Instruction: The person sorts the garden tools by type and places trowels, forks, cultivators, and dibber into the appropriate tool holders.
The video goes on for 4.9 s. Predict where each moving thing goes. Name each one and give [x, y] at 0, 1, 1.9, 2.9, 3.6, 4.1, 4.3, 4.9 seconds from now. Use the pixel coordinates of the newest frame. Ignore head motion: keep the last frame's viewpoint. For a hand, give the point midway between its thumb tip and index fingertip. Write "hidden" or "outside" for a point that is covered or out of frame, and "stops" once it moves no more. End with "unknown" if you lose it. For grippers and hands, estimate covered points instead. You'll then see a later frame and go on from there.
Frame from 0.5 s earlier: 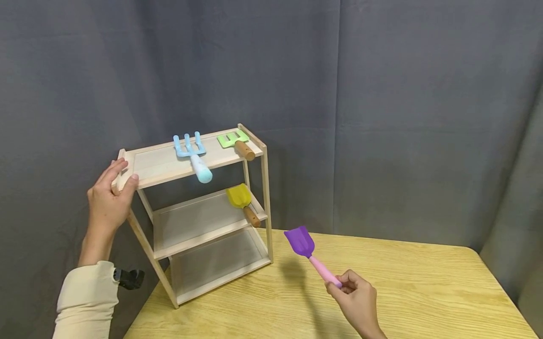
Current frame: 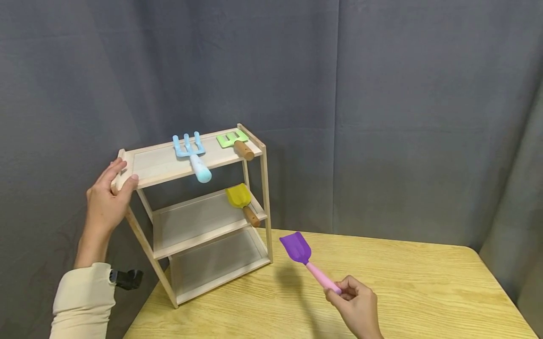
purple toy shovel with pink handle: [305, 261] [294, 267] [275, 272] [250, 264] [229, 250] [224, 241] [224, 238] [225, 231]
right hand: [327, 283] [321, 290] [306, 294] [283, 287] [261, 276] [253, 268] [251, 264] [247, 253]

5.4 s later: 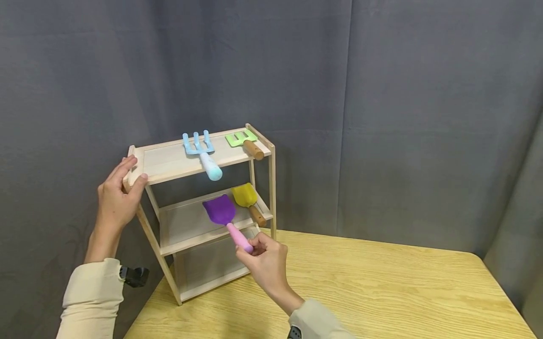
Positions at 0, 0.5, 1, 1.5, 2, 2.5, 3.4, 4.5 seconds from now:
purple toy shovel with pink handle: [227, 222] [225, 221] [221, 219] stops
right hand: [246, 245] [240, 240] [233, 237] [232, 235] [230, 233] [230, 231] [227, 234] [268, 225]

